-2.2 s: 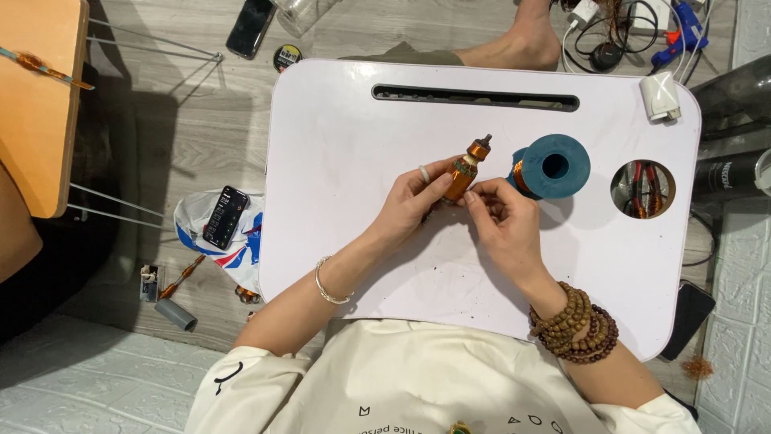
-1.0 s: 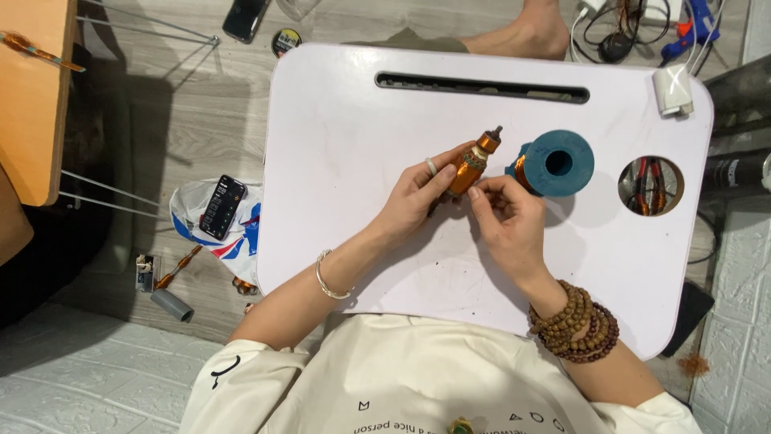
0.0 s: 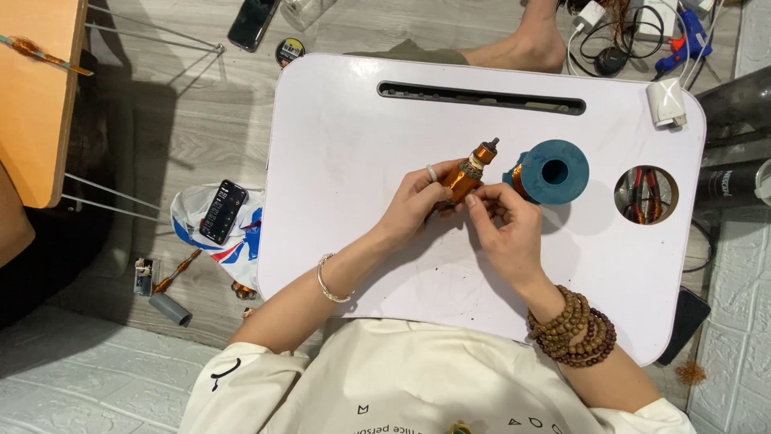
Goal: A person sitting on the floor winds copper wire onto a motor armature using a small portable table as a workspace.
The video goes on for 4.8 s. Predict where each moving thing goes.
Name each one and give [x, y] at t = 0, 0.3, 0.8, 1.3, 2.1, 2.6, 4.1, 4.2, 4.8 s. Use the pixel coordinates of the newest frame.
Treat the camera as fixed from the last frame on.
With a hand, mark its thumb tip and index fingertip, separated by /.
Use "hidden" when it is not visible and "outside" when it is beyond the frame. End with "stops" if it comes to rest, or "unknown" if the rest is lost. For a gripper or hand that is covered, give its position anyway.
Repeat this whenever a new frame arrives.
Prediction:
copper-wound motor armature: [465, 177] [470, 174] [467, 175] [466, 178] [467, 178] [468, 179] [423, 150] [416, 150] [374, 128]
teal spool of copper wire: [546, 174] [546, 174] [546, 174] [546, 174] [546, 174] [546, 174] [543, 168] [550, 163] [568, 181]
left hand: [450, 195]/[472, 164] [452, 186]/[470, 160] [448, 179]/[469, 162] [447, 173]/[470, 158] [450, 192]/[468, 163] [452, 197]/[473, 167] [422, 156]/[428, 132] [420, 155]/[423, 130] [374, 131]/[384, 110]
right hand: [469, 195]/[469, 204] [473, 191]/[471, 198] [473, 190]/[471, 196] [472, 190]/[470, 199] [470, 195]/[467, 202] [468, 196]/[467, 203] [528, 173]/[554, 170] [540, 175]/[558, 173] [569, 173]/[578, 184]

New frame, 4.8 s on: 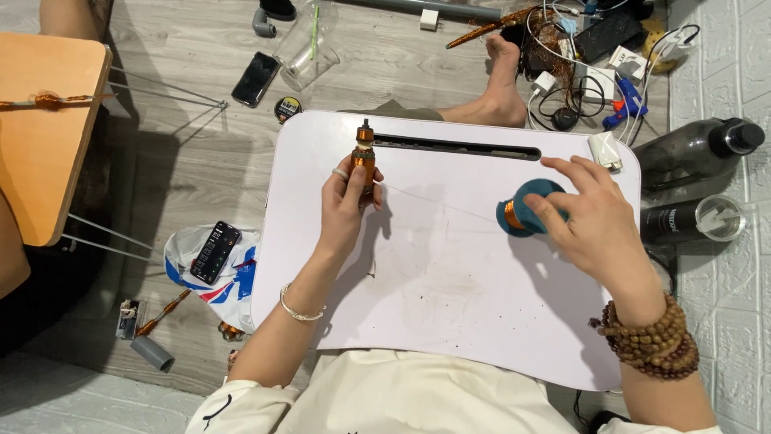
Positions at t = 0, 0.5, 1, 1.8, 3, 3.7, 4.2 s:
copper-wound motor armature: [363, 166] [376, 175] [414, 188] [432, 207] [437, 200] stops
teal spool of copper wire: [530, 210] [549, 208] [558, 195] stops
left hand: [363, 169]/[371, 152] [374, 177]/[385, 164] [410, 188]/[422, 174] [421, 202]/[436, 191] [424, 205]/[439, 187] [422, 204]/[439, 192] [419, 197]/[440, 186]
right hand: [530, 203]/[540, 213] [554, 192]/[567, 206] [431, 224]/[427, 209] [436, 223]/[435, 228] [437, 213]/[437, 221] stops

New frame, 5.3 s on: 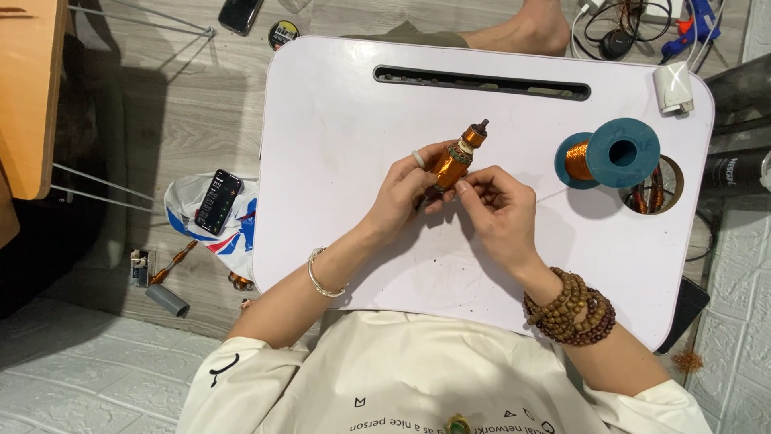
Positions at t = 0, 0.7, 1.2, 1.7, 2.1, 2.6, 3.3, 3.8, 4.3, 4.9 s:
left hand: [434, 176]/[457, 145] [436, 184]/[461, 153] [446, 166]/[459, 139] [447, 164]/[462, 157] [442, 163]/[458, 145] [438, 172]/[461, 149] [443, 168]/[463, 153] [436, 154]/[460, 144] [443, 160]/[460, 139] [447, 168]/[454, 134]

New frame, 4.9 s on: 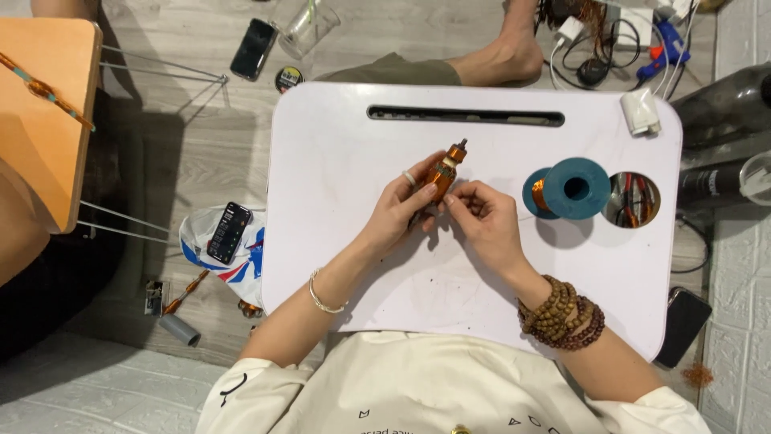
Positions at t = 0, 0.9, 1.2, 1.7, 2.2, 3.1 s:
left hand: [434, 187]/[442, 157] [429, 187]/[440, 171] [429, 184]/[442, 169] [428, 179]/[440, 164] [428, 178]/[435, 161] [423, 172]/[442, 163]

